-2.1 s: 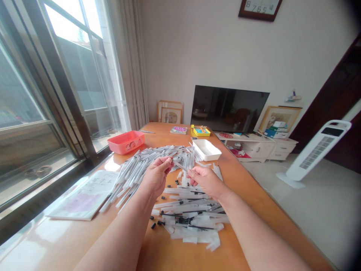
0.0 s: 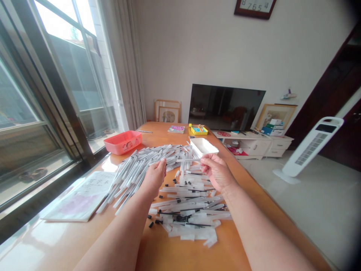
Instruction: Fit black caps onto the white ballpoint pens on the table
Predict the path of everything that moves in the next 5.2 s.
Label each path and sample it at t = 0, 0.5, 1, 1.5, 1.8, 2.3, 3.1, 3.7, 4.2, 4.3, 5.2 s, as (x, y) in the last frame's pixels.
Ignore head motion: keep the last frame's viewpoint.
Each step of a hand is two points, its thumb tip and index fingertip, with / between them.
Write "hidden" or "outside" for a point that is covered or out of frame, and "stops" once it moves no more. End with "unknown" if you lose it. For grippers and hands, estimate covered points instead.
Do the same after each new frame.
white translucent pen: (185, 160) (192, 164) (205, 160) (198, 177) (198, 177) (198, 177) hidden hidden hidden hidden hidden
white translucent pen: hidden hidden hidden hidden hidden hidden hidden hidden (179, 174) (179, 174) (192, 173)
thin black ink refill: hidden hidden (181, 172) (181, 183) hidden hidden hidden hidden hidden hidden hidden
left hand: (167, 159)/(166, 173) (183, 172)/(182, 168) (170, 176)/(173, 174) (169, 178)/(172, 179) (163, 170)/(165, 168) (150, 159)/(148, 159) (149, 160)/(149, 159) (161, 161)/(161, 162) (176, 163)/(179, 165) (177, 163)/(179, 165) (169, 157)/(167, 164)
right hand: (203, 160)/(205, 160) (202, 160)/(205, 160) (214, 159)/(216, 161) (207, 166)/(209, 172) (208, 164)/(209, 169) (205, 162)/(204, 165) (186, 167)/(189, 165) unknown

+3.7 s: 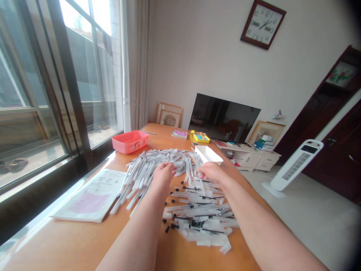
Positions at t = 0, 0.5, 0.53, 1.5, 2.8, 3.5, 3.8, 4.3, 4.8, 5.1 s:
white translucent pen: hidden (197, 179) (197, 179) (204, 179) (206, 173) (208, 176) stops
left hand: (176, 165)/(174, 165) (196, 168)/(196, 170) (196, 168)/(196, 170) (188, 161)/(183, 168) (201, 179)/(200, 178) (203, 183)/(202, 188) (202, 183)/(202, 185) stops

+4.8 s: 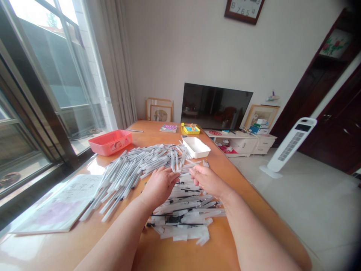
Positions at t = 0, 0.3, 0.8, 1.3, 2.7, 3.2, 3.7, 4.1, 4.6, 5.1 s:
white translucent pen: (185, 172) (185, 172) (185, 172) (189, 171) (211, 147) (207, 150) (194, 171) (192, 174) stops
left hand: (178, 179)/(181, 178) (178, 179)/(181, 178) (177, 178)/(180, 178) (175, 177)/(175, 182) (176, 178)/(178, 171) (172, 182)/(179, 182) (172, 181)/(175, 181) (177, 179)/(177, 178) (177, 178)/(176, 177) (165, 175)/(165, 175)
right hand: (190, 169)/(193, 178) (191, 168)/(193, 179) (190, 168)/(192, 177) (195, 173)/(195, 171) (203, 157)/(204, 157) (205, 161)/(206, 162) (203, 174)/(204, 176) (202, 172)/(200, 173) (202, 171)/(200, 173) (204, 167)/(203, 170)

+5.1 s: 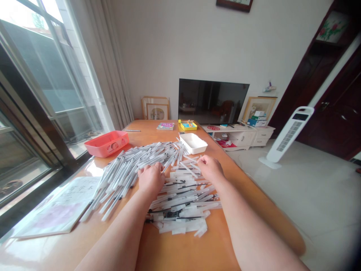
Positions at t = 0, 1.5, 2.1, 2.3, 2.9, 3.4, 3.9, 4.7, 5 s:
white translucent pen: (166, 166) (186, 162) stops
left hand: (162, 173)/(162, 173) (178, 165)/(178, 178) (180, 168)/(179, 178) (179, 165)/(180, 181) (181, 169)/(178, 179) (177, 164)/(179, 181) (179, 166)/(180, 179) (180, 166)/(180, 178) (177, 165)/(177, 180)
right hand: (200, 162)/(199, 165) (190, 155)/(188, 160) stops

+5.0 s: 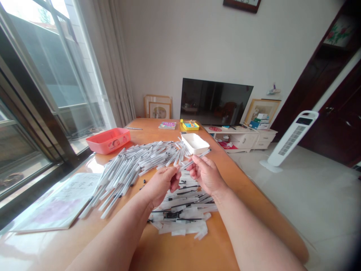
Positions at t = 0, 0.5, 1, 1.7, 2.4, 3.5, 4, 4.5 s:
white translucent pen: (189, 163) (188, 162) (186, 167) (183, 173) (169, 166) (169, 167) (171, 163) (170, 163)
left hand: (179, 165)/(179, 181) (184, 172)/(181, 178) (186, 171)/(182, 179) (178, 162)/(184, 165) (168, 159)/(173, 160) (162, 155)/(164, 161) (159, 154)/(163, 151) (159, 156)/(158, 158)
right hand: (194, 156)/(190, 161) (188, 158)/(187, 163) (192, 156)/(189, 161) (182, 165)/(178, 173) (178, 172)/(176, 179) (180, 168)/(178, 172) (179, 169)/(178, 175) (180, 168)/(183, 172)

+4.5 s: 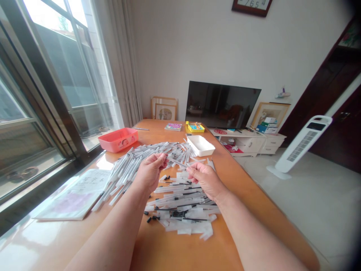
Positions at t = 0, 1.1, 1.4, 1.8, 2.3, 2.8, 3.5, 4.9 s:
white translucent pen: (178, 163) (181, 163) (184, 162) (186, 162) (188, 162) (203, 160) (201, 169) hidden
left hand: (167, 155)/(167, 157) (170, 155)/(169, 170) (173, 159)/(172, 169) (175, 160)/(175, 168) (178, 163)/(176, 168) (172, 172)/(171, 172) (174, 173)/(174, 167) (191, 171)/(190, 173)
right hand: (188, 168)/(190, 173) (196, 164)/(197, 165) (198, 163)/(199, 164) (199, 162)/(200, 163) (201, 161)/(202, 161) (215, 155)/(218, 158) (206, 164)/(207, 167) (199, 158)/(195, 161)

